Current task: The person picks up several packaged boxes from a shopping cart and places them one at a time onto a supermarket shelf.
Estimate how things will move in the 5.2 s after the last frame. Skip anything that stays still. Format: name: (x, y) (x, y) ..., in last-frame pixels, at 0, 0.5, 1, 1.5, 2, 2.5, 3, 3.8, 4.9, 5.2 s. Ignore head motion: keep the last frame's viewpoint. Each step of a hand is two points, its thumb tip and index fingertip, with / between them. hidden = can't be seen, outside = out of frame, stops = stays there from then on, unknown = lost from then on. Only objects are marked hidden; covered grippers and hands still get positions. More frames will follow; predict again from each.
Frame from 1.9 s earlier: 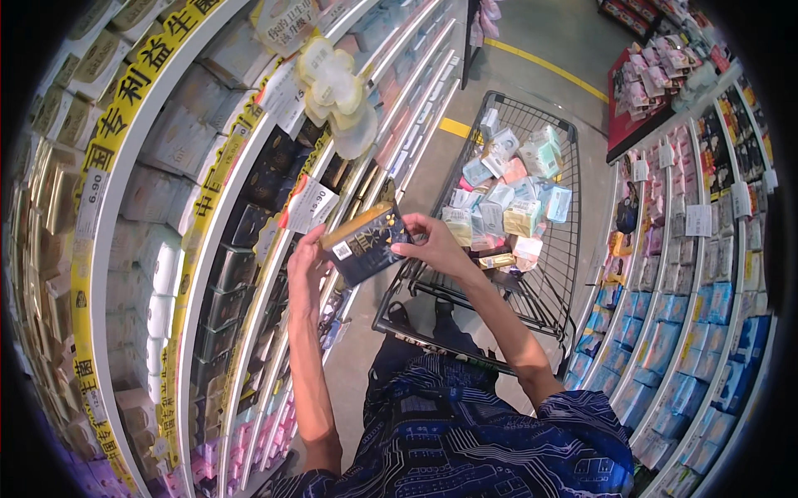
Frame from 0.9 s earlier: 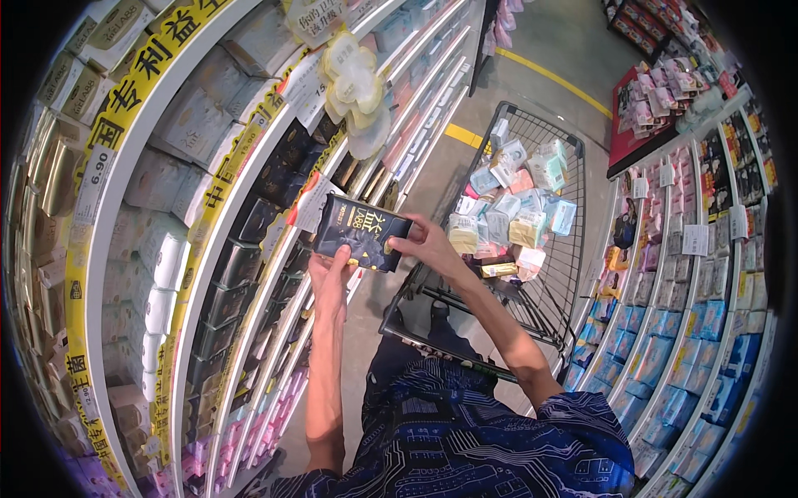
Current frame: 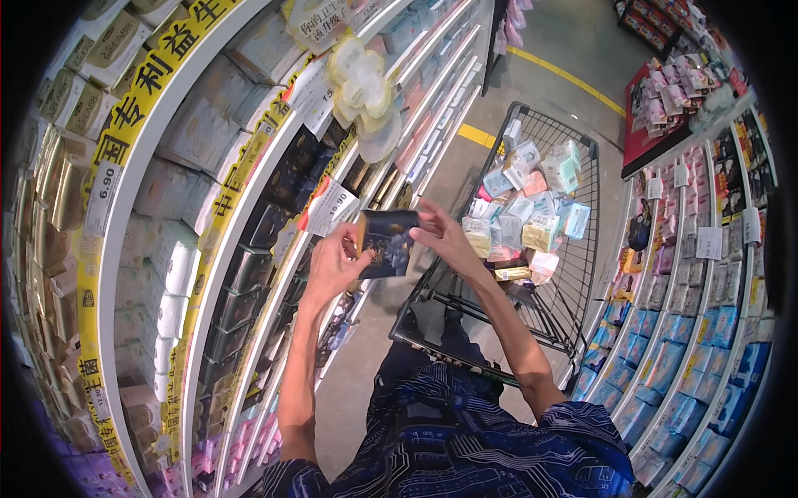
black and gold sanitary pad pack: (387, 243) (378, 230) (308, 178) (301, 186) (301, 181) (306, 175) (287, 173) (288, 190) stops
black and gold sanitary pad pack: (511, 274) (511, 274) (511, 274) (511, 274) (511, 274) (511, 274) (510, 270) (510, 265) (319, 173) (323, 147)
left hand: (371, 257)/(356, 235) (373, 234)/(364, 187) (301, 180)/(309, 151) (293, 185)/(294, 174) (291, 184)/(294, 168) (296, 181)/(301, 160) (290, 190)/(291, 154) (392, 273)/(380, 247) (321, 189)/(291, 173) (320, 159)/(302, 134)
right hand: (411, 235)/(416, 205) (391, 240)/(391, 206) (429, 261)/(429, 240) (432, 270)/(431, 256) (439, 276)/(439, 265) (446, 280)/(445, 270) (516, 271)/(518, 265) (524, 273)/(524, 281) (427, 292)/(422, 280) (449, 292)/(444, 280)

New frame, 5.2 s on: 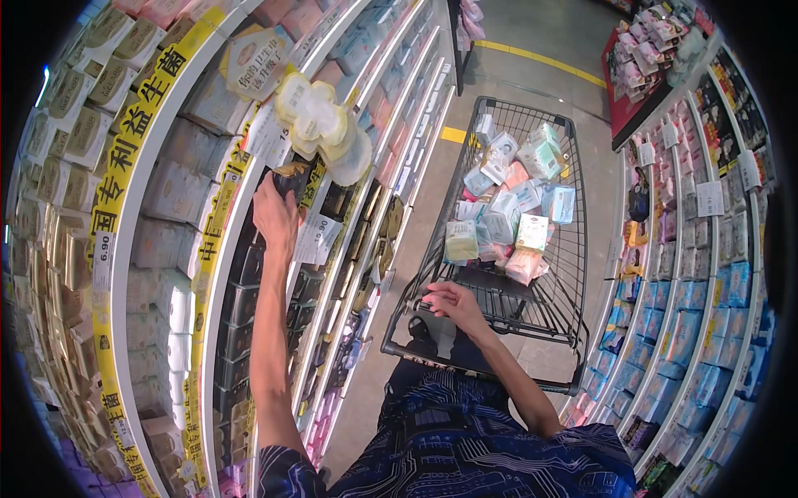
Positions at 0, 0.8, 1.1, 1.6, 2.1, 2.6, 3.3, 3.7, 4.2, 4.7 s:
left hand: (289, 193)/(269, 173) (285, 193)/(267, 176) (284, 187)/(268, 168) (285, 186)/(272, 170) (286, 183)/(273, 167) (288, 192)/(270, 170) (423, 332)/(414, 322) (428, 336)/(423, 341) (436, 350)/(433, 347) (302, 213)/(284, 190)
right hand: (433, 299)/(429, 288) (447, 296)/(442, 289) (443, 305)/(439, 298) (453, 298)/(448, 291) (456, 299)/(452, 292) (458, 298)/(453, 292) (462, 320)/(464, 322) (470, 336)/(480, 342) (489, 358)/(497, 365) (482, 361)/(491, 368)

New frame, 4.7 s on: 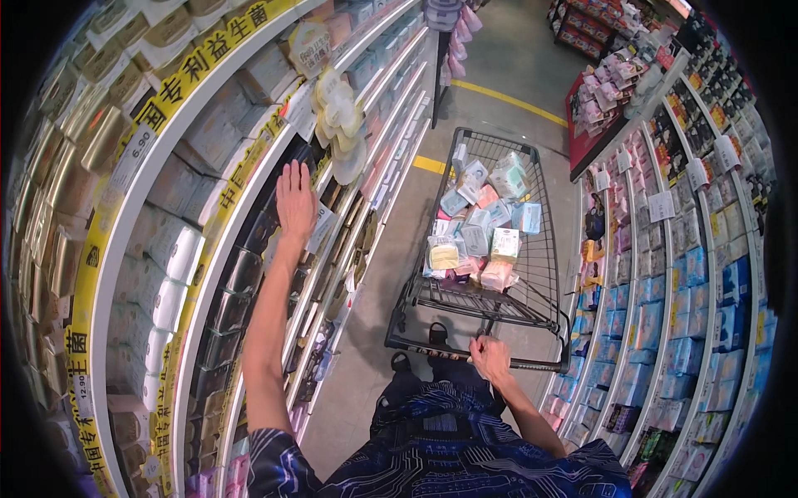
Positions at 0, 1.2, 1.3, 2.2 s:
black wire shopping cart: (485, 243) (485, 246) (485, 247) (479, 270)
left hand: (312, 192)/(301, 166) (411, 298)/(401, 274) (432, 323)/(423, 306) (444, 350)/(437, 354)

